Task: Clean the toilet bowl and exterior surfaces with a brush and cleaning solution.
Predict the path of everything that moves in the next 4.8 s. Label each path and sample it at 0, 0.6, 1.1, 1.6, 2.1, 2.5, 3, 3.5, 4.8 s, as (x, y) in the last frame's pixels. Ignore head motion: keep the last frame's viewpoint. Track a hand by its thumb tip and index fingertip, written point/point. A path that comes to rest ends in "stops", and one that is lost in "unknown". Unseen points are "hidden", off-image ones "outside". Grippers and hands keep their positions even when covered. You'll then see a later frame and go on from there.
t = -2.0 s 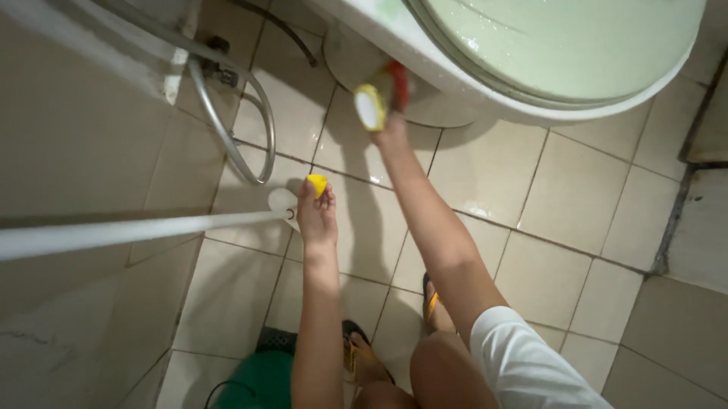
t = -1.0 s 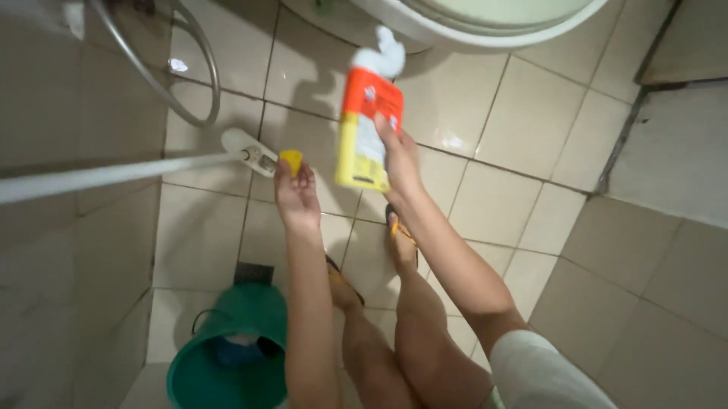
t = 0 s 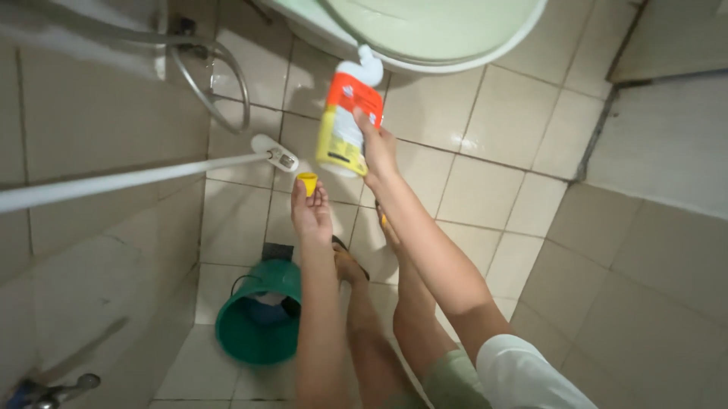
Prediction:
red and yellow toilet cleaner bottle: (350, 118) (433, 76) outside outside outside outside outside outside outside
small yellow bottle cap: (307, 183) (337, 137) (347, 16) outside outside outside outside outside outside
left hand: (297, 183)/(301, 177) (330, 141)/(322, 128) (331, 31)/outside outside outside outside outside outside outside
right hand: (359, 112)/(351, 119) (439, 71)/(432, 83) outside outside outside outside outside outside outside

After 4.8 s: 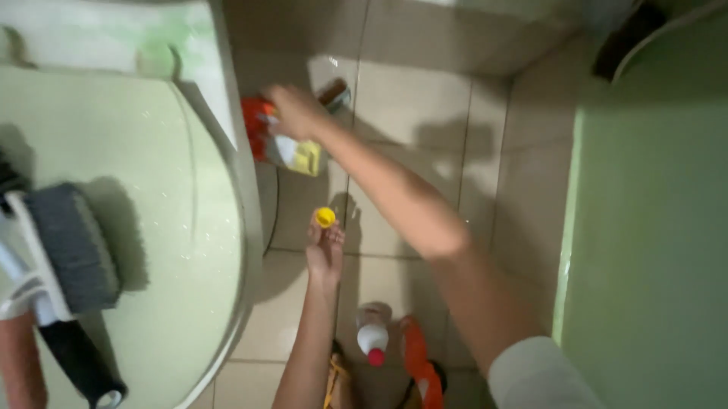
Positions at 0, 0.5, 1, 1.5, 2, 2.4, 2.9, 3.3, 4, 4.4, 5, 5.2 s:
red and yellow toilet cleaner bottle: (276, 136) (268, 120) (353, 163) (360, 209) (356, 236) (363, 244) outside outside outside hidden hidden hidden
small yellow bottle cap: (325, 217) (326, 214) (340, 226) (319, 249) (269, 309) (172, 352) outside outside outside hidden hidden hidden
pair of scrub brushes with pink and black handles: (51, 278) (51, 278) (51, 278) (51, 278) (51, 278) (51, 278) (51, 278) outside outside outside hidden hidden
left hand: (314, 221)/(320, 208) (314, 217)/(321, 203) (328, 226)/(338, 213) (303, 255)/(312, 237) (249, 321)/(264, 296) (143, 327)/(157, 301) outside outside outside unknown
right hand: (270, 130)/(263, 93) (262, 115)/(265, 87) (355, 162)/(357, 138) (365, 205)/(371, 183) (360, 232)/(373, 198) (377, 250)/(398, 173) outside (96, 12)/outside (181, 18)/(204, 20) outside unknown

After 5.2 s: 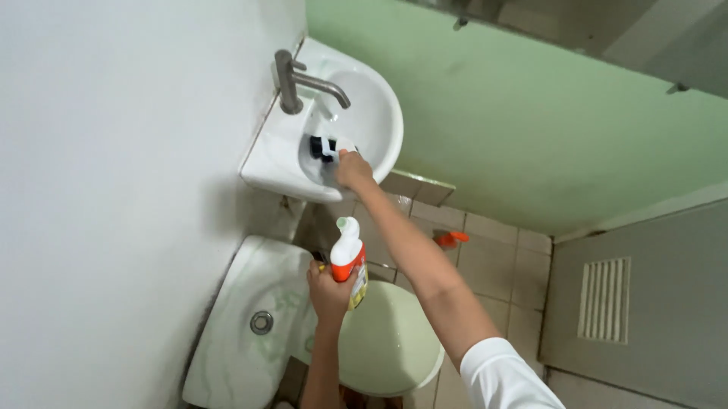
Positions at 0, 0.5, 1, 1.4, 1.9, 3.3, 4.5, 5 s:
red and yellow toilet cleaner bottle: (348, 261) (347, 281) (347, 318) (364, 346) (378, 350) (425, 323) (442, 355) (353, 315)
small yellow bottle cap: (321, 268) (320, 286) (325, 326) (343, 360) (356, 355) (386, 382) (323, 396) (261, 376)
pair of scrub brushes with pink and black handles: (334, 150) (333, 173) hidden hidden hidden hidden hidden hidden
pale green toilet lid: (384, 337) (384, 337) (384, 337) (384, 337) (384, 337) (384, 337) (343, 292) (268, 289)
left hand: (357, 271)/(338, 266) (354, 289)/(337, 283) (358, 326)/(324, 316) (375, 350)/(336, 350) (387, 359)/(368, 351) (384, 368)/(377, 361) (319, 383)/(323, 371) (256, 363)/(253, 350)
right hand: (340, 161)/(343, 159) (338, 181)/(355, 164) (441, 327)/(447, 323) (433, 313)/(433, 310) (409, 333)/(407, 318) (427, 329)/(437, 319) (442, 364)/(448, 353) (355, 329)/(366, 316)

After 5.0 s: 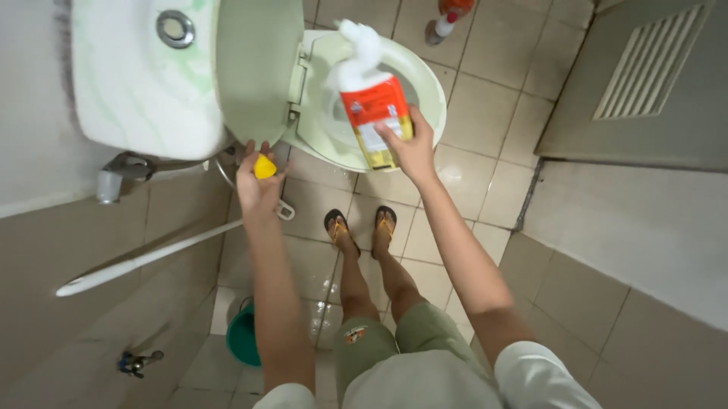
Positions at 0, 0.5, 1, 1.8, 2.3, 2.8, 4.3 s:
red and yellow toilet cleaner bottle: (374, 108) (319, 55) (313, 114) (324, 121) (330, 104) (326, 149) (406, 139)
small yellow bottle cap: (264, 168) (277, 185) (286, 195) (290, 161) (289, 165) (294, 170) (310, 179)
pale green toilet lid: (259, 62) (233, 40) stops
left hand: (256, 154)/(252, 140) (271, 173)/(268, 158) (273, 185)/(276, 170) (277, 161)/(276, 155) (277, 167)/(280, 163) (283, 171)/(287, 167) (303, 179)/(303, 164)
right hand: (377, 125)/(390, 111) (322, 56)/(335, 45) (324, 127)/(331, 97) (332, 131)/(339, 108) (331, 112)/(346, 108) (329, 155)/(340, 142) (407, 144)/(420, 134)

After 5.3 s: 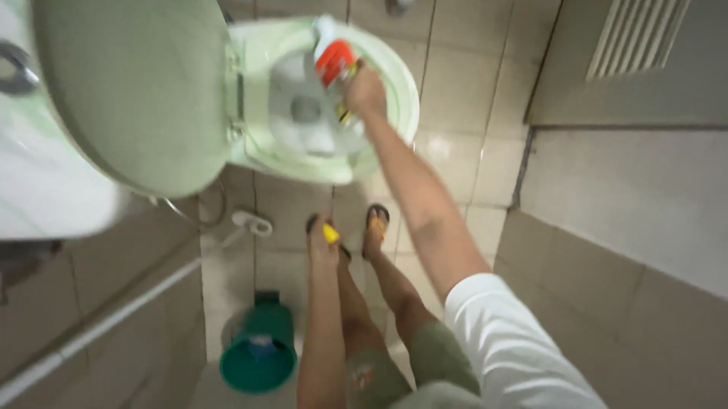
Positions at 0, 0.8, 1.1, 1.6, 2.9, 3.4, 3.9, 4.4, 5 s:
red and yellow toilet cleaner bottle: (337, 70) (454, 210) (465, 224) (424, 221) (204, 172) (195, 96) (201, 93) (213, 166) (261, 46)
small yellow bottle cap: (330, 233) (328, 207) (332, 219) (262, 250) (199, 213) (196, 214) (198, 214) (201, 207) (205, 213)
pale green toilet seat: (328, 102) (346, 143) (357, 161) (288, 191) outside stops
left hand: (323, 215)/(326, 217) (323, 190)/(327, 193) (324, 202)/(330, 201) (256, 233)/(257, 216) (182, 212)/(186, 192) (174, 217)/(185, 200) (176, 217)/(187, 201) (179, 211)/(193, 200) (185, 219)/(195, 203)
right hand: (337, 80)/(356, 63) (452, 223)/(464, 216) (462, 238)/(474, 230) (425, 233)/(437, 222) (217, 189)/(231, 157) (199, 96)/(208, 52) (201, 91)/(209, 46) (234, 187)/(246, 141) (266, 48)/(288, 23)

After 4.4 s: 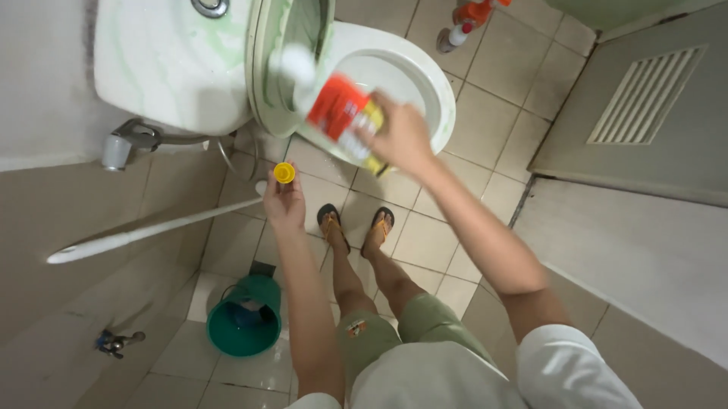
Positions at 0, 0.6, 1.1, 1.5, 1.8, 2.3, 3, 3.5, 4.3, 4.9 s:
red and yellow toilet cleaner bottle: (342, 116) (356, 44) (347, 147) (394, 191) (425, 158) (378, 91) (351, 127) (351, 108) (384, 152) (413, 107)
small yellow bottle cap: (284, 173) (290, 177) (301, 171) (308, 174) (311, 178) (311, 180) (312, 184) stops
left hand: (268, 173)/(278, 166) (276, 178)/(281, 168) (286, 171)/(293, 163) (294, 174)/(299, 165) (298, 177)/(301, 169) (297, 179)/(303, 169) (299, 185)/(303, 174) stops
right hand: (359, 132)/(369, 99) (361, 45)/(380, 28) (353, 153)/(362, 143) (399, 195)/(408, 182) (427, 165)/(440, 157) (380, 102)/(395, 89) (358, 126)/(351, 131) (363, 100)/(350, 108) (382, 148)/(379, 141) (414, 110)/(408, 110)

